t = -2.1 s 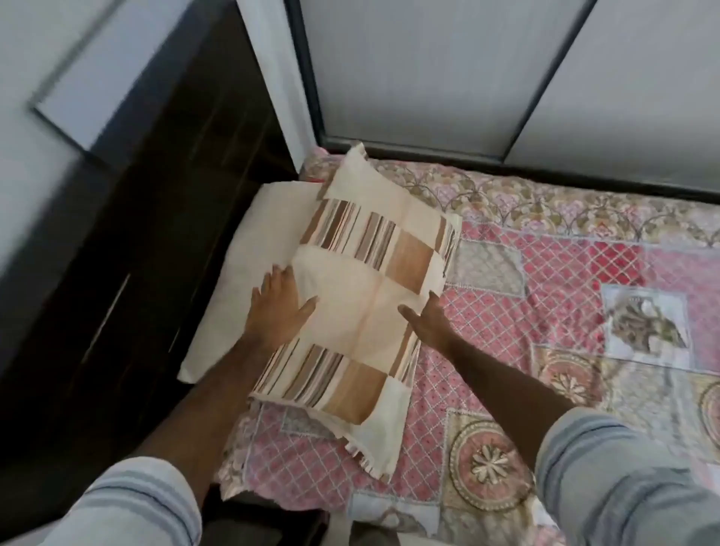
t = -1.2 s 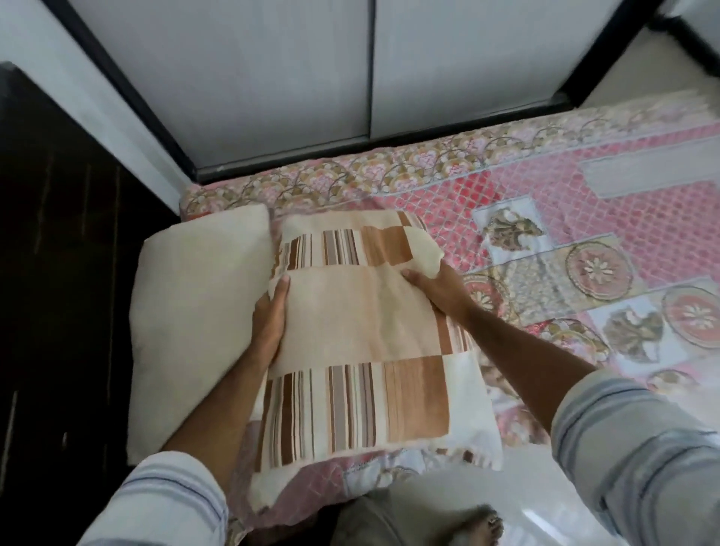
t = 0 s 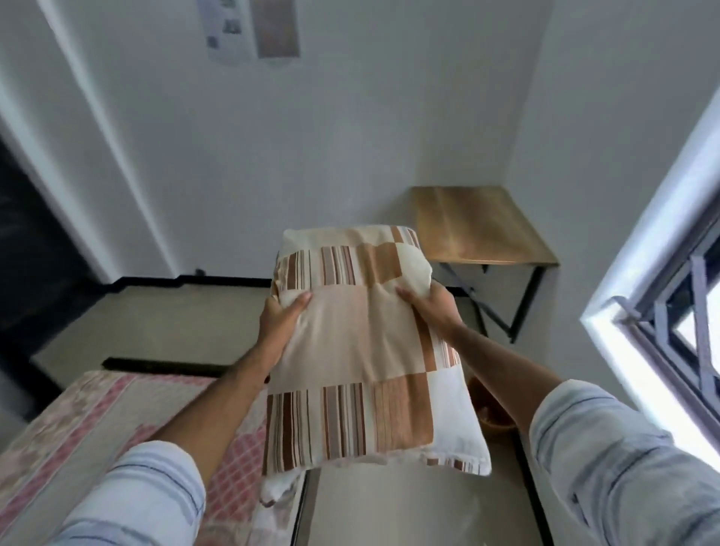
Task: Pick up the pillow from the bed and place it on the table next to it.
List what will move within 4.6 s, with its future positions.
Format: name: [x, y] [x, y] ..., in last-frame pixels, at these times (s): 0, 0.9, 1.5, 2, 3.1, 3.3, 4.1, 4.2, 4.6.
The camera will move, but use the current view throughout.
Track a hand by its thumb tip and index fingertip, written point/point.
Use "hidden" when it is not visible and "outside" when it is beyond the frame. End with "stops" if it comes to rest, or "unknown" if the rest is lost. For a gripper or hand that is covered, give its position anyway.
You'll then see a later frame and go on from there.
brown and beige striped pillow: [360, 343] [469, 191] [481, 203] [476, 209] stops
left hand: [311, 293]/[302, 296] [446, 166]/[440, 167] [480, 195]/[473, 191] [466, 191]/[456, 182] outside unknown
right hand: [398, 287]/[412, 289] [494, 159]/[503, 158] [487, 197]/[500, 194] [479, 191]/[488, 182] outside outside unknown

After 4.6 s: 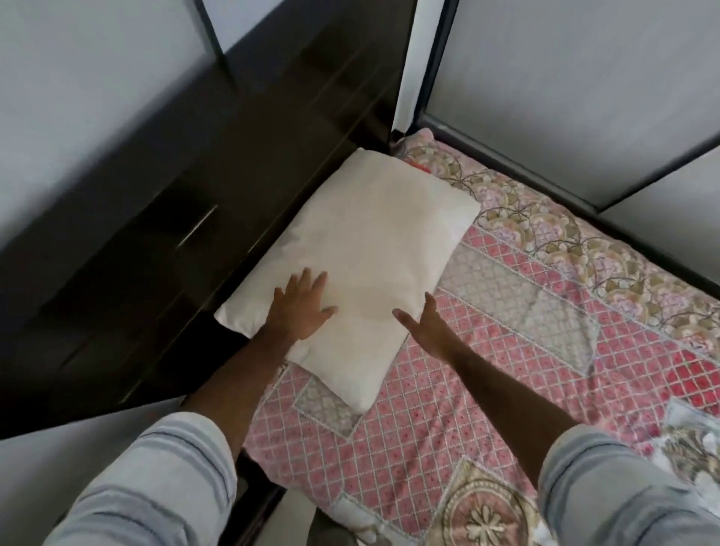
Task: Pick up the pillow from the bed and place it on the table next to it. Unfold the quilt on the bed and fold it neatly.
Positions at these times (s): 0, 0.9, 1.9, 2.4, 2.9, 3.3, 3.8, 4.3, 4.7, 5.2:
plain cream pillow: [360, 265] [367, 279] hidden hidden hidden hidden hidden hidden hidden hidden
right hand: [391, 310]/[426, 294] [387, 290]/[393, 277] unknown

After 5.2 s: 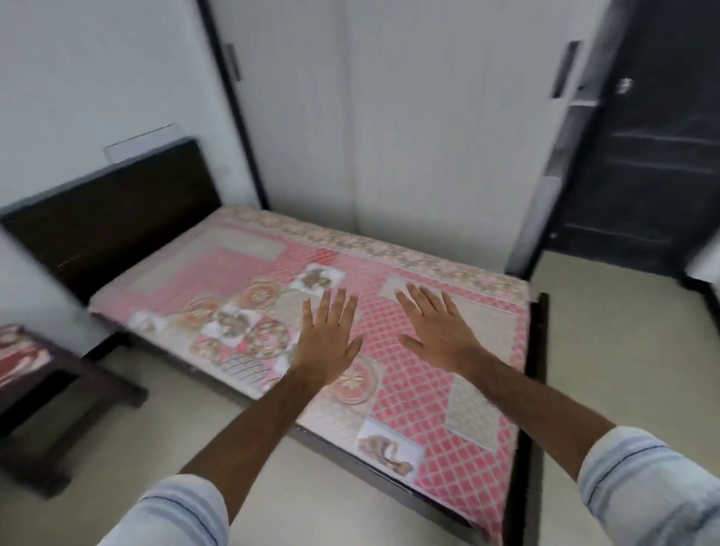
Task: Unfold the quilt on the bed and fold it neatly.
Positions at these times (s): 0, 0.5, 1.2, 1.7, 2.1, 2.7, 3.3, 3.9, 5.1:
pink patterned bedsheet: [321, 326] [321, 326] [321, 326] [321, 326] [321, 326] [145, 256] [167, 238] [198, 241] [239, 243]
left hand: [361, 330]/[347, 296] [179, 305]/[160, 292] [49, 272]/[48, 274] [74, 277]/[70, 277] [99, 289]/[94, 287] [89, 288]/[94, 288] [123, 269]/[122, 272] [148, 264]/[153, 255] [192, 254]/[196, 248]
right hand: [399, 334]/[401, 290] [220, 288]/[217, 264] [102, 268]/[102, 256] [109, 265]/[113, 259] [118, 276]/[118, 271] [108, 286]/[105, 278] [133, 263]/[134, 264] [169, 250]/[172, 255] [231, 230]/[239, 239]

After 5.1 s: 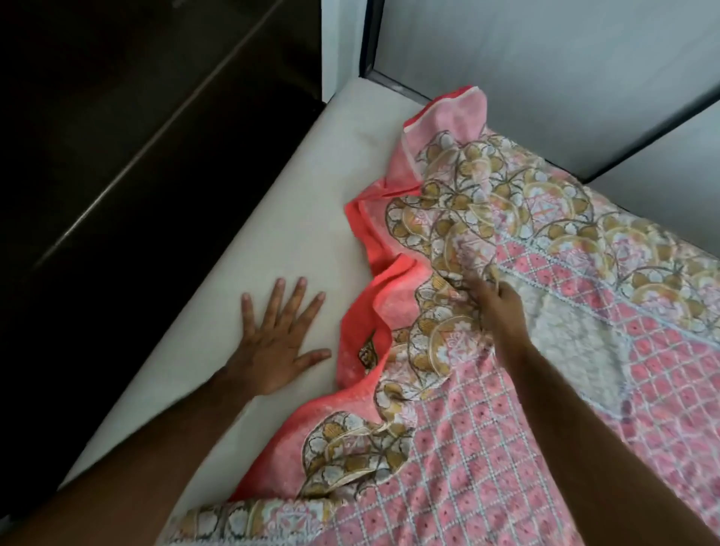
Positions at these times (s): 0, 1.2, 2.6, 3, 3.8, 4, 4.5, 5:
pink patterned bedsheet: [529, 360] outside outside outside outside outside outside outside
left hand: [328, 351]/[318, 298] outside outside outside outside outside outside outside
right hand: [467, 271]/[465, 286] outside outside outside outside outside outside outside

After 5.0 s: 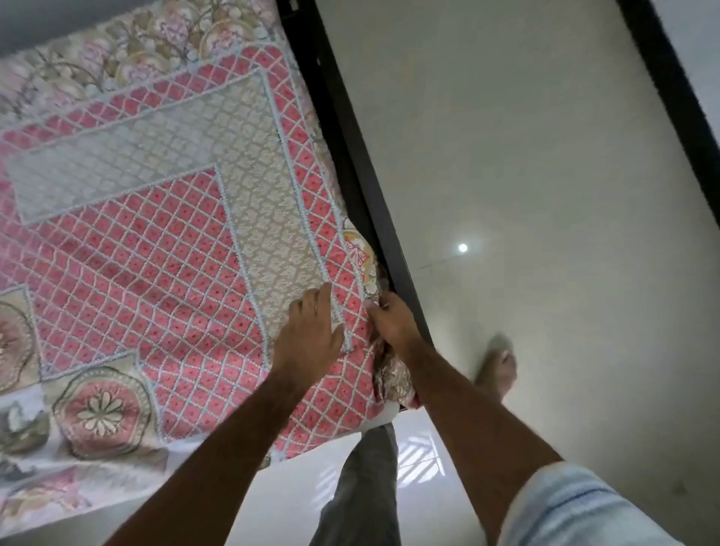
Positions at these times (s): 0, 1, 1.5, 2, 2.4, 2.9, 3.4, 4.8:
pink patterned bedsheet: [146, 281] [165, 247] [190, 237] [145, 166] [37, 70] [87, 92] outside [34, 272]
left hand: [343, 322]/[325, 282] [359, 241]/[344, 252] [352, 241]/[354, 232] [347, 223]/[345, 215] [272, 167]/[274, 163] [281, 56]/[249, 54] [244, 4]/[243, 40] outside
right hand: [366, 302]/[373, 305] [415, 201]/[418, 202] [315, 149]/[320, 151] [331, 110]/[334, 105] [249, 7]/[249, 9] outside outside [479, 167]/[419, 238]

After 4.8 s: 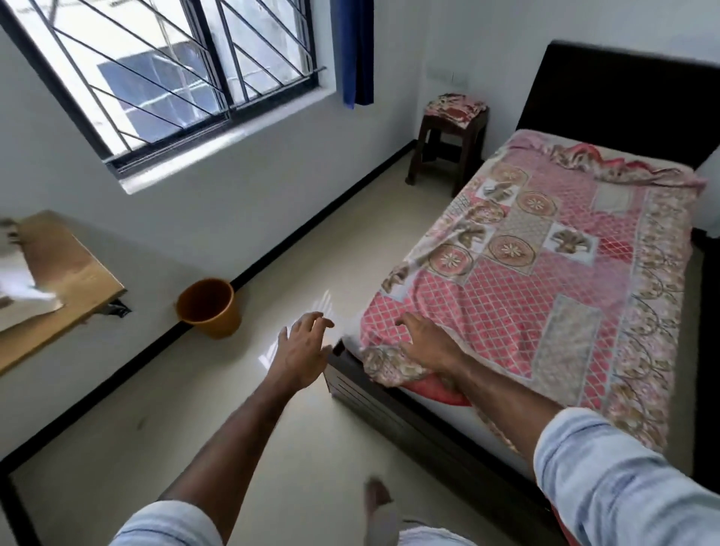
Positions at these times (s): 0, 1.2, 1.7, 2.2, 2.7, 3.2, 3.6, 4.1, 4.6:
pink patterned bedsheet: [551, 265] [551, 265] [551, 265] [551, 265] [551, 265] [551, 265] [564, 133] [567, 107] [580, 62]
left hand: [329, 348]/[330, 326] [335, 156]/[348, 146] [411, 111]/[425, 105] [452, 95]/[462, 94] [486, 94]/[495, 97] [517, 118]/[524, 121] [531, 128]/[538, 131] [555, 104]/[557, 110] [608, 70]/[612, 65]
right hand: [397, 340]/[397, 324] [370, 181]/[391, 173] [438, 144]/[456, 140] [472, 120]/[485, 120] [502, 116]/[509, 116] [515, 129]/[520, 132] [519, 133]/[526, 138] [541, 118]/[541, 117] [576, 66]/[578, 76]

